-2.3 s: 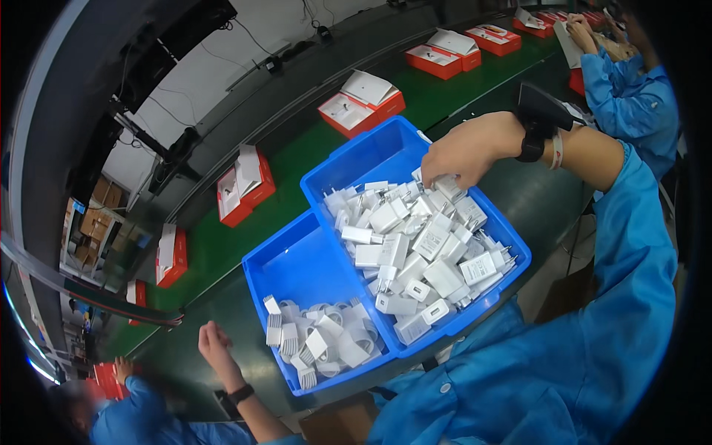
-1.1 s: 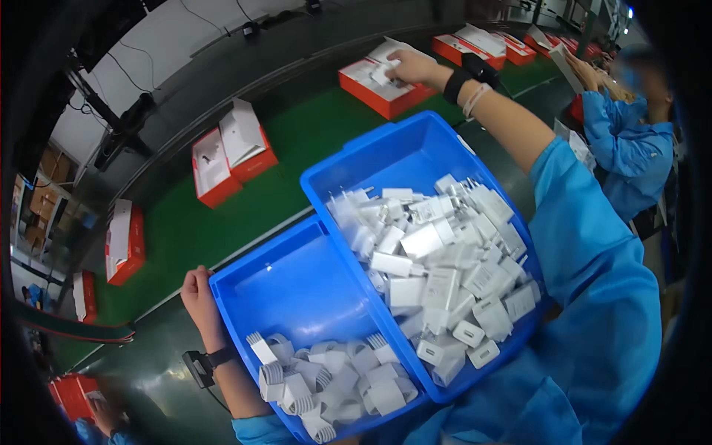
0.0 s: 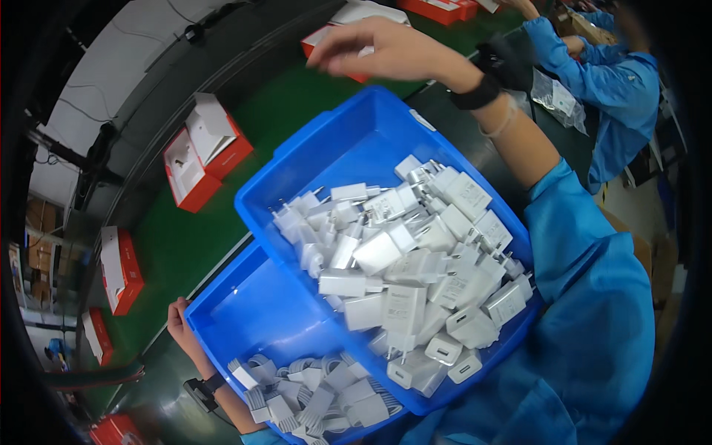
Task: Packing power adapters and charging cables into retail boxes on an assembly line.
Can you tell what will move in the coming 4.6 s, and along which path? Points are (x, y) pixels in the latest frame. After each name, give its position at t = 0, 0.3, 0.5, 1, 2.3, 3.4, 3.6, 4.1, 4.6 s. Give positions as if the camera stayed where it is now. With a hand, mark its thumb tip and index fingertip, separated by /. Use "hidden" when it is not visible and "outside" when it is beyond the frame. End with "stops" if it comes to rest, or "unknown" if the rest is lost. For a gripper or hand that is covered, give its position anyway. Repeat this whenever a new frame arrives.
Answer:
white power adapter: (467, 195) (454, 192) (445, 190) (424, 186) (300, 60) (270, 84) hidden hidden hidden
left hand: (178, 299)/(191, 314) (182, 302)/(195, 318) (182, 300)/(195, 316) (183, 303)/(196, 319) (187, 304)/(200, 311) stops
right hand: (344, 82)/(325, 71) (475, 218)/(435, 212) (479, 203)/(444, 187) (449, 195)/(407, 174) (304, 82)/(296, 57) (257, 95)/(267, 84) (265, 93)/(277, 86) (208, 150)/(203, 144) (257, 355)/(251, 338)

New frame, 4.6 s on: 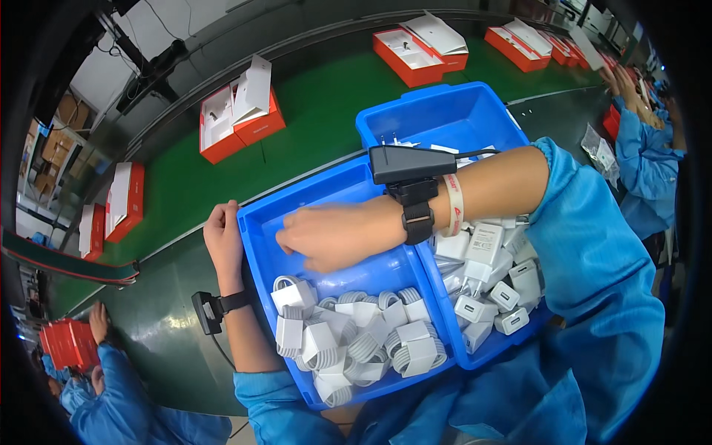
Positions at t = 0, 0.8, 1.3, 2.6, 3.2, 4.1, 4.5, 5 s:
coiled white charging cable: (293, 297) (293, 296) (446, 46) (457, 55) hidden hidden hidden hidden
white power adapter: hidden hidden hidden hidden hidden outside (312, 23) (336, 50)
left hand: (231, 202)/(240, 215) (228, 203)/(236, 219) (230, 203)/(238, 220) (222, 212)/(229, 229) (220, 207)/(228, 228) (227, 212)/(235, 227) (231, 212)/(242, 223) (231, 207)/(241, 219)
right hand: (302, 274)/(300, 256) (304, 292)/(298, 278) (454, 57)/(447, 43) (465, 63)/(452, 55) (488, 83)/(472, 80) (485, 5)/outside (318, 29)/(297, 15) (342, 54)/(330, 39)

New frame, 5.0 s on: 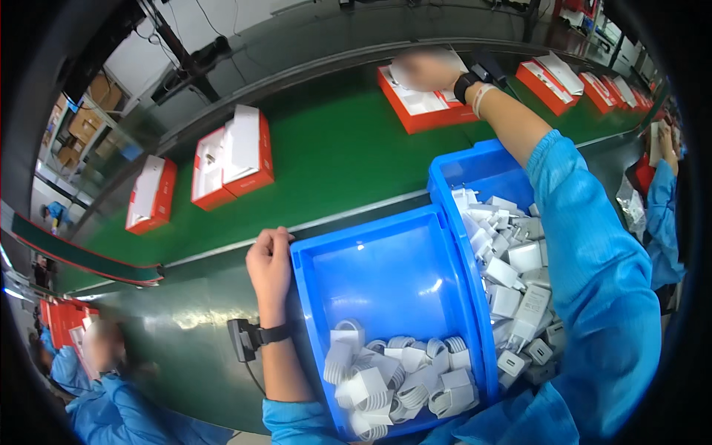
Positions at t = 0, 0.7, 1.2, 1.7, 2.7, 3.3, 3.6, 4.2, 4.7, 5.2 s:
coiled white charging cable: (337, 363) (337, 363) (334, 361) (332, 359) (480, 78) (490, 90) (494, 85) hidden hidden hidden
coiled white charging cable: hidden hidden hidden hidden hidden hidden hidden (406, 394) (414, 401) (339, 117)
left hand: (280, 228)/(289, 240) (280, 235)/(287, 251) (288, 218)/(294, 231) (281, 230)/(288, 244) (283, 228)/(290, 244) (277, 229)/(282, 248) (271, 232)/(278, 250) (403, 391)/(399, 352) (410, 420)/(403, 386) (342, 128)/(316, 99)
right hand: (406, 79)/(394, 61) (414, 92)/(414, 88) (410, 388)/(371, 377) (382, 373)/(358, 361) (484, 104)/(480, 93) (489, 93)/(485, 89) (493, 87)/(489, 82) (509, 210)/(480, 183) (515, 218)/(489, 193) (507, 219)/(482, 194)

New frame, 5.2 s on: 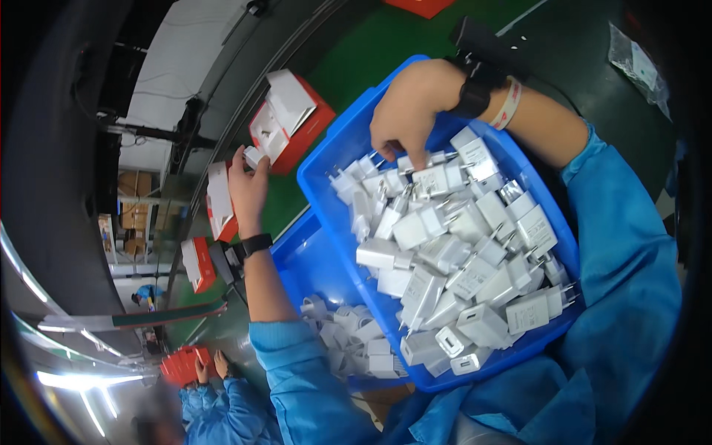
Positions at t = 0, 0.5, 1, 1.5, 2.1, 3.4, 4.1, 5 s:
white power adapter: (413, 164) (418, 159) (414, 143) (330, 98) (303, 69) (314, 52) stops
coiled white charging cable: (254, 157) (286, 125) (299, 121) stops
coiled white charging cable: hidden hidden (306, 323) (306, 323) (318, 332) (251, 169) (266, 149) (296, 127)
white power adapter: (382, 185) (382, 185) (382, 185) (382, 185) (382, 185) hidden (379, 137) (387, 147)
left hand: (265, 158)/(241, 147) (291, 127)/(284, 121) (278, 153)/(275, 146) (289, 282)/(280, 268) (333, 359)/(318, 327) (248, 183)/(251, 174) (263, 157)/(259, 152) (287, 143)/(278, 132)
right hand: (426, 170)/(399, 150) (435, 162)/(403, 149) (427, 153)/(404, 143) (337, 96)/(312, 99) (300, 67)/(289, 61) (402, 192)/(398, 177) (395, 151)/(388, 128) (395, 163)/(362, 134)

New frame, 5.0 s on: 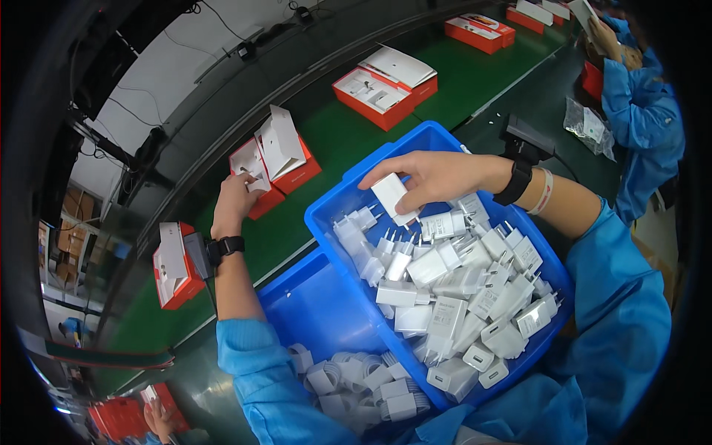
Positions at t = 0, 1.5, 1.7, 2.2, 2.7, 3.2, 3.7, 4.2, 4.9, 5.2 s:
coiled white charging cable: (254, 184) (352, 109) stops
white power adapter: (394, 197) (283, 116) (280, 117) (292, 115) (315, 112) stops
coiled white charging cable: (299, 358) (299, 358) (299, 358) (296, 357) (297, 371) (192, 274) (209, 234) (221, 229) (234, 226) (234, 226)
left hand: (261, 192)/(252, 179) (325, 387)/(318, 367) (327, 388)/(319, 368) (301, 369)/(300, 348) (305, 374)/(304, 357) (183, 264)/(181, 257) (201, 227)/(203, 223) (213, 222)/(213, 220) (222, 252)/(221, 245) (224, 292)/(229, 290)
right hand: (401, 212)/(364, 184) (275, 125)/(285, 105) (278, 123)/(285, 109) (294, 118)/(297, 105) (293, 117)/(295, 112) (380, 185)/(374, 180) (396, 226)/(389, 223) (375, 258)/(373, 242) (390, 255)/(384, 226) (391, 247)/(376, 221)

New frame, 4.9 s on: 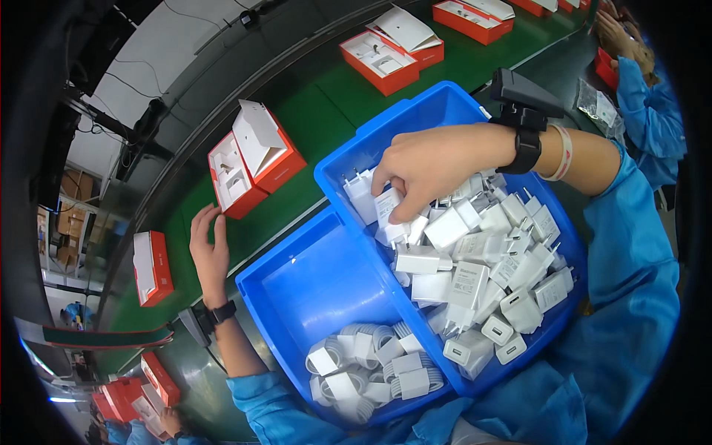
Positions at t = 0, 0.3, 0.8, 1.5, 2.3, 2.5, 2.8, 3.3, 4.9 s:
white power adapter: (389, 210) (385, 202) (217, 82) (260, 125) (300, 103) stops
left hand: (222, 218)/(221, 210) (224, 260)/(230, 259) (240, 259)/(242, 258) (245, 257)/(246, 256) (246, 268)/(241, 265) (257, 271)/(246, 263) (251, 273)/(240, 266) (244, 276)/(234, 270) (451, 322)/(443, 327)
right hand: (404, 219)/(397, 189) (407, 209)/(390, 182) (225, 88)/(215, 72) (267, 125)/(269, 117) (460, 90)/(448, 82) (456, 115)/(444, 97) (449, 126)/(438, 108) (450, 124)/(438, 109) (512, 337)/(510, 344)

